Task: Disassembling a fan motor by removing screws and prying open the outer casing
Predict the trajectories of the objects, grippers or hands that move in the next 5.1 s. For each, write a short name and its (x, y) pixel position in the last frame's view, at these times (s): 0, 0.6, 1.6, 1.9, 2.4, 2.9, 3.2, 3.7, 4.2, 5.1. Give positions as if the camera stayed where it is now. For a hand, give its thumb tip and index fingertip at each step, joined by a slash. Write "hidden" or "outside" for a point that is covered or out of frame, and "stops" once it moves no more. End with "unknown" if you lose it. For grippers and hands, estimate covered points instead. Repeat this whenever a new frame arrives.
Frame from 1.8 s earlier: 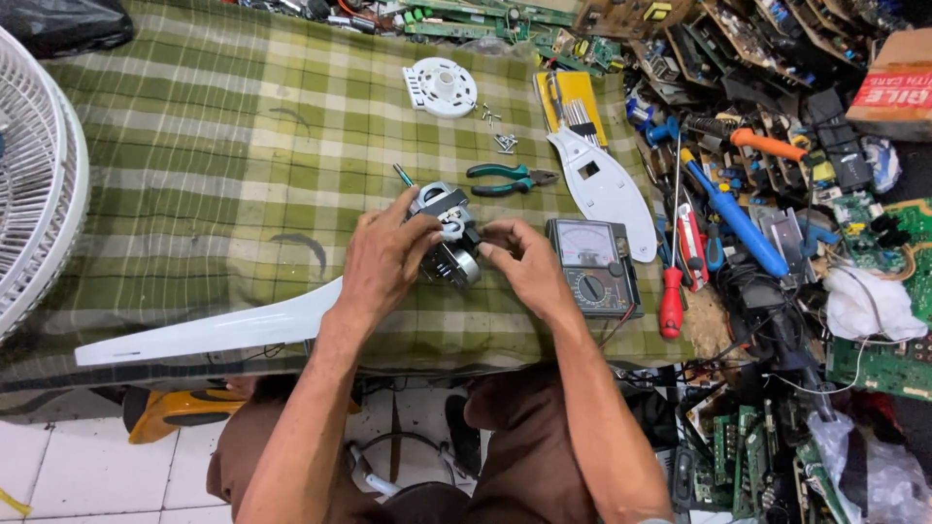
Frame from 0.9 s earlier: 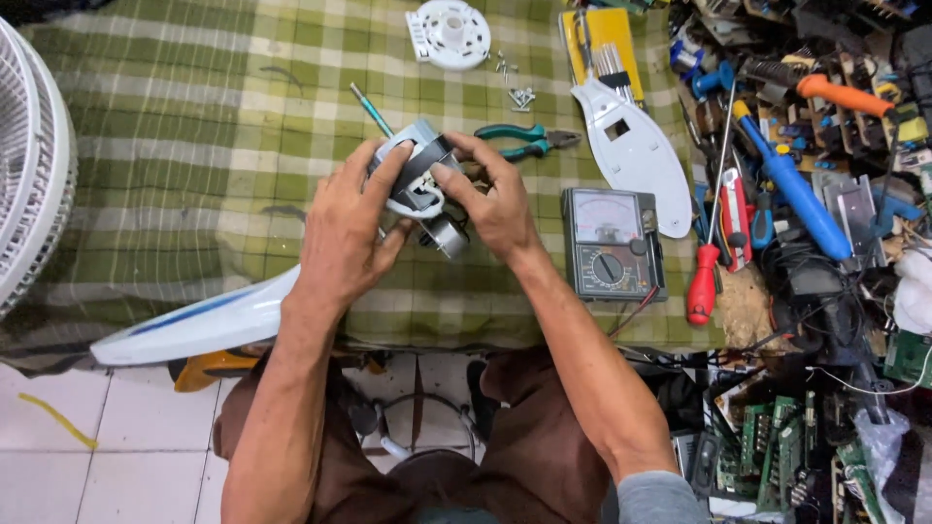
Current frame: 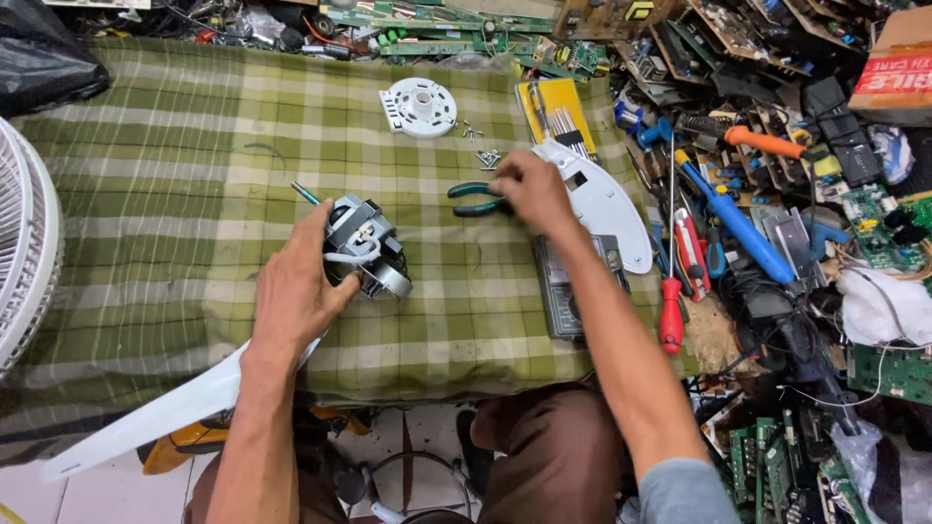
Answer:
fan motor with white plastic stand: (363, 242) (362, 239) (399, 267) (398, 268) (398, 264) (396, 269) (393, 268) (363, 263) (333, 248) (336, 254)
small black capacitor: (392, 250) (392, 245) (425, 279) (424, 281) (423, 282) (424, 280) (423, 279) (379, 252) (342, 232) (346, 238)
left hand: (352, 281)/(332, 202) (351, 277)/(333, 204) (377, 297)/(388, 247) (385, 289)/(391, 277) (386, 284)/(389, 274) (387, 341)/(363, 250) (349, 345)/(342, 270) (320, 334)/(320, 275) (305, 317)/(289, 262) (330, 302)/(308, 243)
right hand: (493, 186)/(489, 180) (454, 161)/(454, 154) (436, 275)/(427, 250) (432, 271)/(427, 252) (432, 298)/(433, 300) (444, 295)/(430, 248) (428, 294)/(408, 222) (394, 280)/(389, 209) (357, 254)/(361, 193) (350, 294)/(357, 282)

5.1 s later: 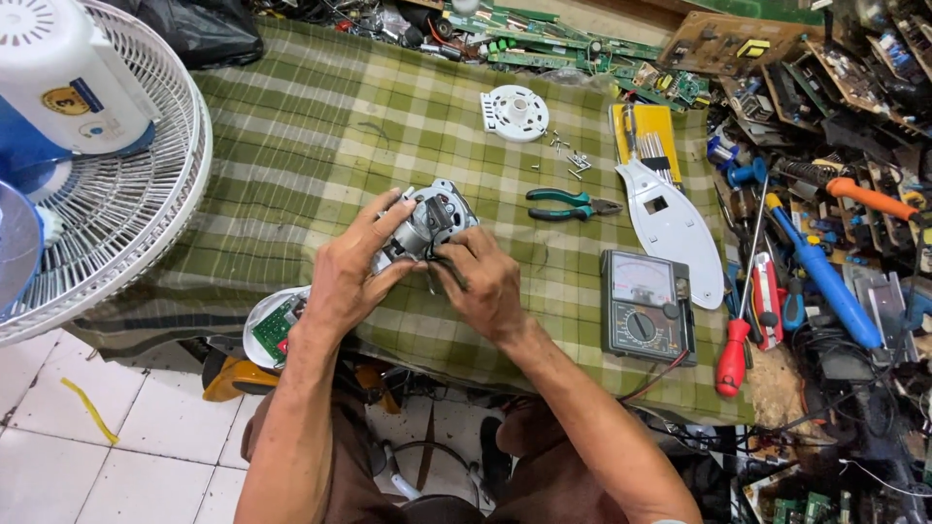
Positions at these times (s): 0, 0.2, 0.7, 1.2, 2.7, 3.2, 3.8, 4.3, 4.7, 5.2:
long red-handled screwdriver: (734, 346) (734, 346) (734, 346) (734, 346) hidden hidden (794, 192) (768, 193) (645, 152) outside
left hand: (416, 263)/(411, 207) (416, 261)/(411, 204) (418, 259)/(406, 201) (418, 253)/(400, 196) (432, 266)/(400, 204) (430, 261)/(390, 191) (430, 261)/(392, 193) stops
right hand: (430, 263)/(438, 254) (448, 253)/(456, 253) (467, 237)/(467, 240) (470, 233)/(468, 231) unknown

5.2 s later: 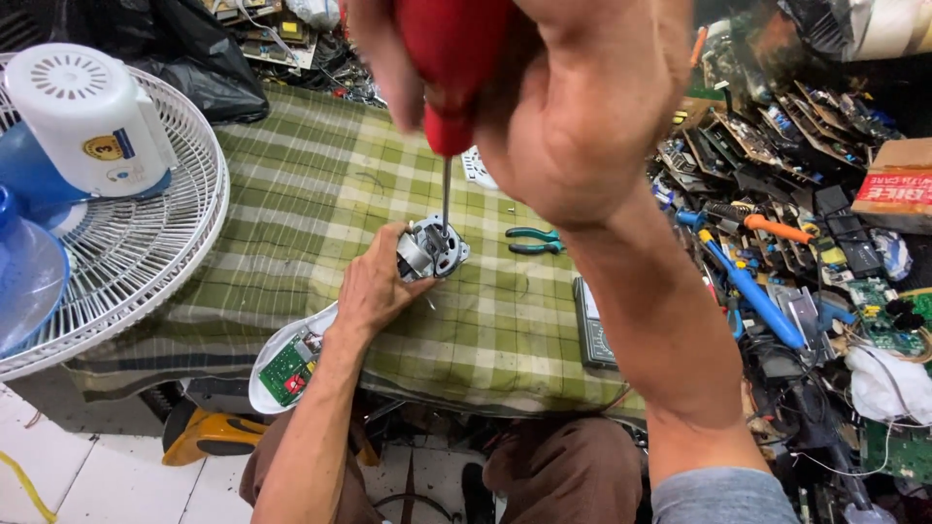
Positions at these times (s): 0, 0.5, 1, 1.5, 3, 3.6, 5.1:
long red-handled screwdriver: (450, 80) (473, 116) (447, 88) (459, 71) (474, 62) (681, 67) (672, 238)
right hand: outside/(440, 35) outside/(401, 80) outside/(410, 26) (401, 124)/(440, 85) (447, 116)/(438, 66) (601, 96)/(592, 76) (442, 232)/(448, 226)

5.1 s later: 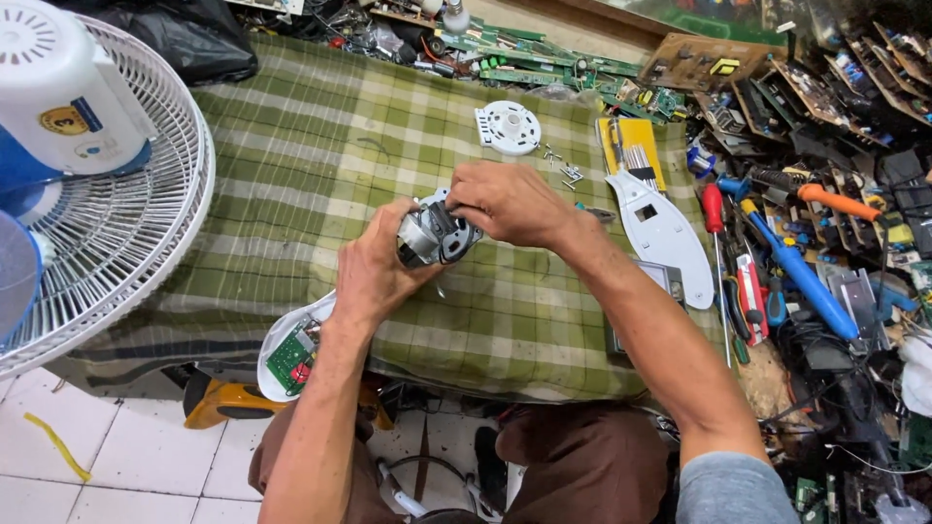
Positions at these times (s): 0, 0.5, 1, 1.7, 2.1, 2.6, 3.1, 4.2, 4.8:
fan motor with white plastic stand: (434, 234) (431, 232) (435, 231) (432, 231) (430, 232) (437, 237) (442, 241) (453, 235) (458, 233)
small black capacitor: (443, 220) (441, 217) (458, 212) (452, 215) (451, 219) (458, 222) hidden (443, 242) (439, 239)
left hand: (436, 269)/(416, 208) (437, 266)/(414, 207) (445, 265)/(415, 208) (441, 265)/(414, 208) (442, 265)/(414, 209) (442, 266)/(442, 207) (467, 281)/(448, 214) (454, 249)/(450, 226) (451, 250)/(447, 225)
right hand: (452, 214)/(459, 207) (456, 215)/(462, 205) (465, 204)/(465, 198) (466, 210)/(474, 208) (463, 218)/(470, 211) (461, 216)/(465, 211) (456, 244)/(452, 243) (466, 234)/(466, 227) (553, 164)/(547, 158)

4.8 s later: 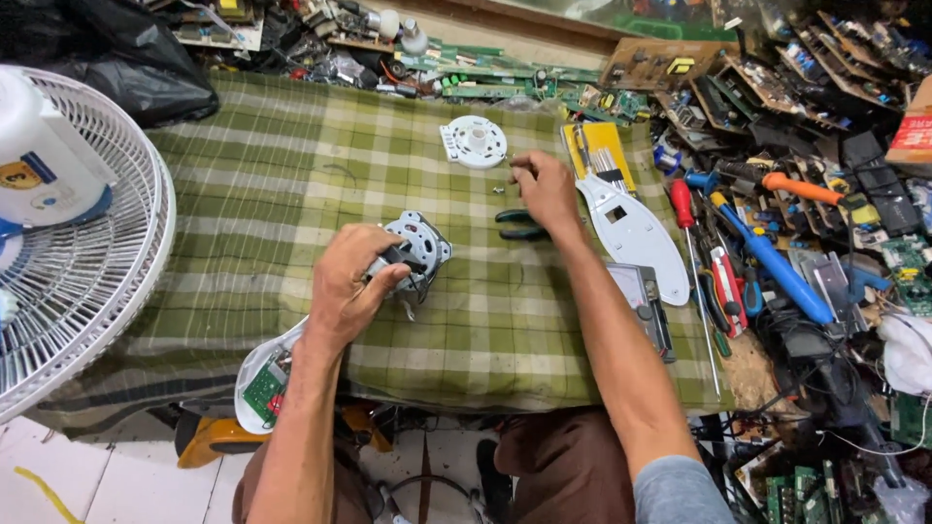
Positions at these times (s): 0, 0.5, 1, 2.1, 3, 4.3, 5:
fan motor with white plastic stand: (414, 250) (393, 259) (407, 254) (409, 265) (423, 265) (398, 257) (398, 256)
small black capacitor: (395, 258) (414, 260) (474, 301) hidden hidden hidden hidden
left hand: (407, 268)/(403, 243) (404, 270)/(396, 242) (401, 267)/(392, 224) (391, 300)/(374, 241) (386, 266)/(392, 255) (377, 276)/(375, 238) (369, 266)/(373, 232)
right hand: (513, 172)/(506, 166) (401, 275)/(388, 237) (462, 309)/(462, 292) (429, 294)/(435, 231) (439, 285)/(436, 224) (433, 285)/(427, 226) (428, 300)/(423, 273)

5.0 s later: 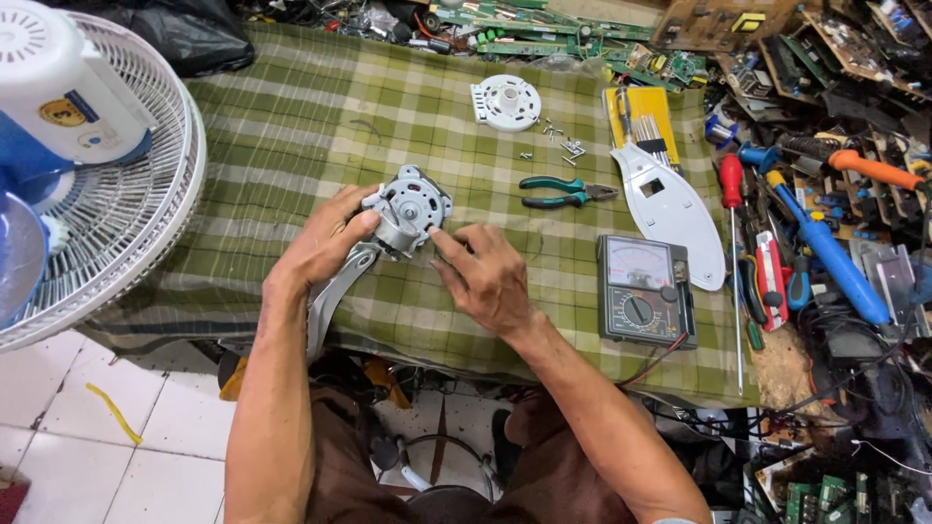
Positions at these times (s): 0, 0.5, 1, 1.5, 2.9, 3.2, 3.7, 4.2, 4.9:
fan motor with white plastic stand: (408, 213) (410, 212) (429, 236) (434, 238) (441, 234) (439, 235) (436, 240) (437, 239) (375, 229)
long red-handled screwdriver: (731, 186) (731, 186) (731, 186) (731, 186) (738, 196) (843, 170) (587, 293) (561, 276) (571, 504)
left hand: (376, 219)/(387, 187) (380, 225)/(385, 188) (429, 271)/(412, 208) (404, 240)/(413, 231) (434, 210)/(435, 186) (433, 206)/(434, 182) (436, 215)/(437, 183) (451, 231)/(450, 192) (369, 218)/(370, 171)
right hand: (435, 260)/(431, 231) (429, 268)/(428, 247) (439, 291)/(451, 269) (441, 297)/(454, 267) (757, 349)/(759, 328) (871, 434)/(844, 384) outside/(915, 365) (544, 269)/(561, 248) outside/(569, 483)

